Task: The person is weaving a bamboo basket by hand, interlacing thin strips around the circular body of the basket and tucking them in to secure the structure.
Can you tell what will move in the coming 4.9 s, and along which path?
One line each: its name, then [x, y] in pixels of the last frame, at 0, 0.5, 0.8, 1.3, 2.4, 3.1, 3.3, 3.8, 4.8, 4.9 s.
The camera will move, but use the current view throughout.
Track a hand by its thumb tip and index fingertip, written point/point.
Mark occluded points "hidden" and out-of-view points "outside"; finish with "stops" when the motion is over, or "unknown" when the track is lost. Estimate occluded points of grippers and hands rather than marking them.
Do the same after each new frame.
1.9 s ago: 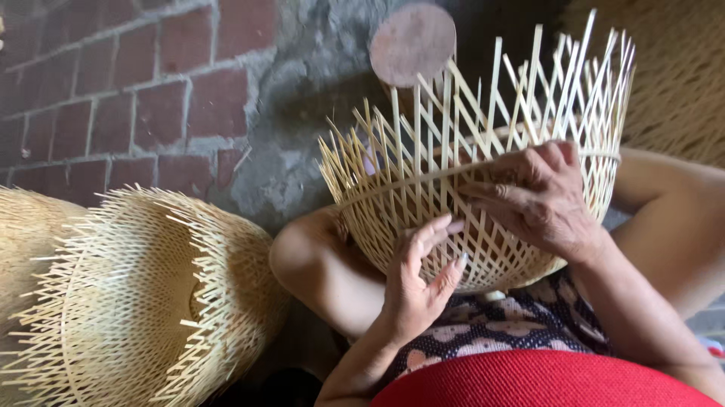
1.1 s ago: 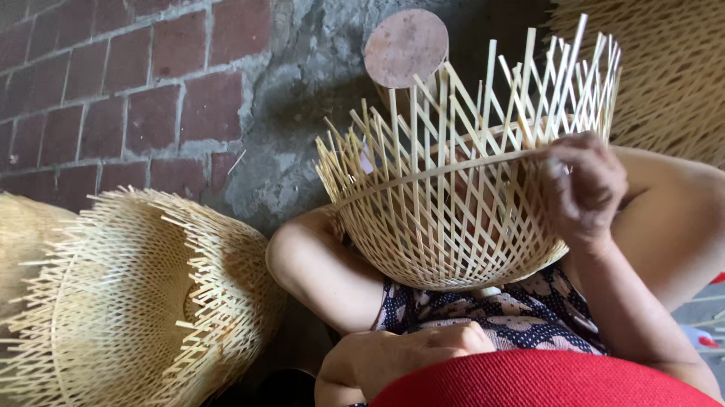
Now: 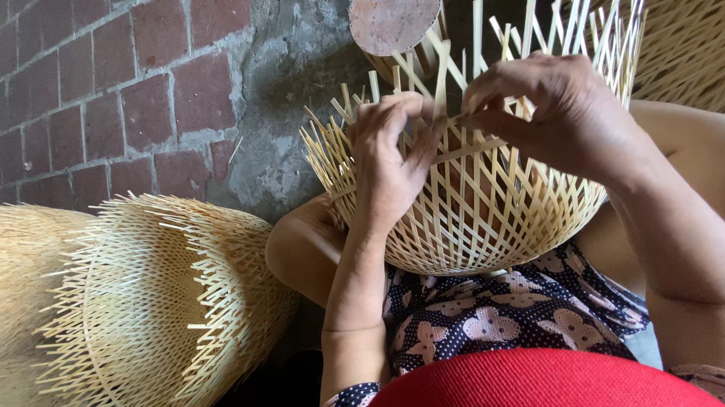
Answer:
open-weave bamboo basket: [470, 156] [469, 156] [474, 156] [472, 156] [471, 159] [480, 158] [482, 152] [479, 159] [498, 158] [494, 158]
left hand: [440, 119]/[431, 107] [457, 131]/[451, 125] [462, 138]/[452, 131] [448, 121]/[439, 114] [448, 122]/[437, 106] [445, 115]/[403, 66] [443, 121]/[402, 69] [488, 168]/[437, 83] [482, 163]/[434, 104] [481, 162]/[441, 106]
right hand: [473, 119]/[473, 107] [474, 134]/[470, 122] [447, 111]/[445, 107] [472, 127]/[466, 113] [482, 105]/[475, 104] [650, 87]/[659, 63] [647, 84]/[665, 41] [626, 43]/outside [657, 89]/[637, 36] [647, 91]/[622, 48]

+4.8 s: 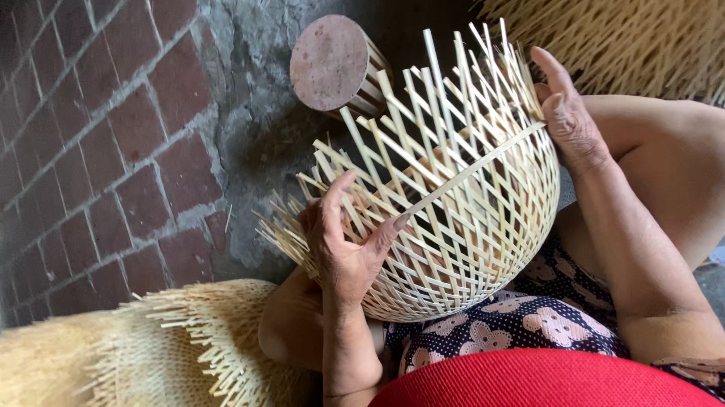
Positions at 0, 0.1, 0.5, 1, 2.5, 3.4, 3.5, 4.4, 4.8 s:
open-weave bamboo basket: [431, 198] [428, 197] [427, 188] [420, 195] [372, 229] [369, 228] [370, 229] [357, 233] [369, 227]
left hand: [403, 218]/[349, 174] [403, 217]/[355, 175] [394, 203]/[357, 175] [339, 216]/[311, 199] [347, 198]/[335, 194] [354, 219]/[338, 222] [354, 218]/[334, 216] [350, 203]/[332, 198] [345, 220]/[329, 226]
right hand: [557, 106]/[542, 47] [552, 107]/[534, 58] [544, 78]/[531, 60] [569, 67]/[571, 47] [358, 205]/[359, 197] [345, 199]/[337, 189] [352, 193]/[358, 184] [336, 213]/[343, 210] [364, 221]/[339, 196]

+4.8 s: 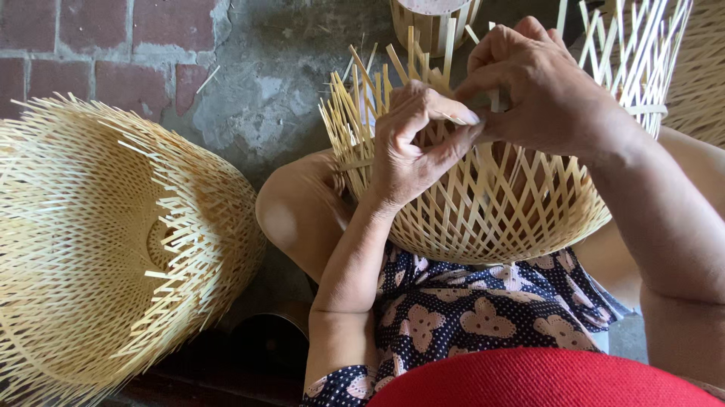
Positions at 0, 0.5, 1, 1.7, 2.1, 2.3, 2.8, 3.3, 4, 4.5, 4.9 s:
left hand: [479, 124]/[465, 120] [465, 106]/[456, 80] [458, 109]/[449, 111] [460, 111]/[450, 109] [462, 111]/[447, 107] [460, 110]/[448, 107] [459, 112]/[445, 109] [463, 108]/[452, 102] [476, 104]/[471, 85] [473, 112]/[436, 67] [473, 196]/[466, 171]
right hand: [465, 142]/[456, 101] [512, 113]/[502, 92] [473, 99]/[468, 35] [468, 133]/[469, 78] [482, 117]/[472, 79] [468, 130]/[468, 93] [467, 96]/[472, 92] [466, 109]/[480, 94] [496, 127]/[493, 83] [565, 92]/[595, 46] [623, 105]/[662, 73]

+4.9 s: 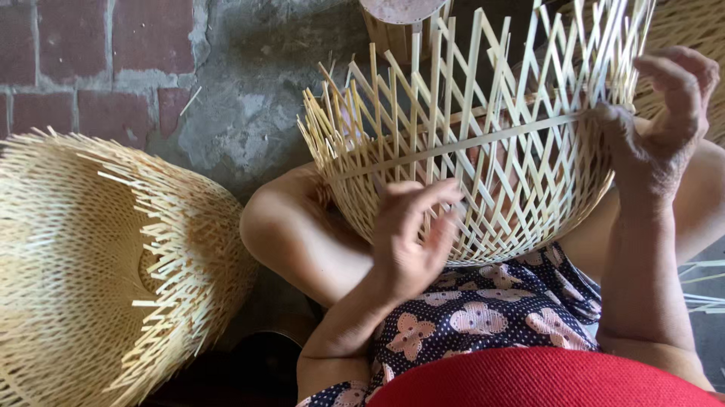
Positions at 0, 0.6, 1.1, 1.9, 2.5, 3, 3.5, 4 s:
open-weave bamboo basket: [470, 145] [476, 144] [478, 143] [472, 149] [485, 147] [495, 154] stops
left hand: [453, 203]/[444, 180] [443, 193]/[435, 168] [323, 158]/[300, 138] [315, 143]/[302, 129] [447, 148]/[437, 124] [482, 135]/[458, 109] [492, 138]/[480, 127] [487, 138]/[475, 130]
right hand: [594, 106]/[629, 73] [512, 149]/[519, 132] [644, 100]/[635, 71] [645, 90]/[626, 59] [631, 91]/[627, 94] [512, 132]/[516, 103] [498, 142]/[499, 118] [538, 127]/[528, 89]

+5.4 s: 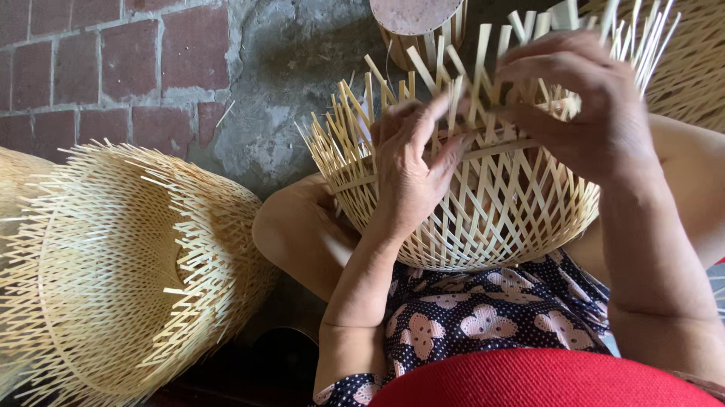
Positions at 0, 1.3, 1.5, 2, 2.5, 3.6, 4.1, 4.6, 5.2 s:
open-weave bamboo basket: [473, 156] [466, 159] [465, 162] [467, 159] [455, 163] [466, 142] [462, 147] [471, 164] [463, 166]
left hand: [467, 132]/[452, 90] [441, 146]/[424, 141] [441, 146]/[427, 143] [441, 147]/[424, 147] [434, 135]/[415, 119] [403, 191]/[389, 178] [435, 262]/[418, 201] [436, 142]/[416, 113] [451, 149]/[434, 129]
right hand: [492, 112]/[509, 98] [458, 150]/[470, 131] [450, 143]/[454, 132] [437, 162]/[438, 130] [452, 147]/[443, 122] [472, 238]/[475, 228] [484, 228]/[480, 226] [461, 159]/[462, 138] [463, 135]/[469, 134]

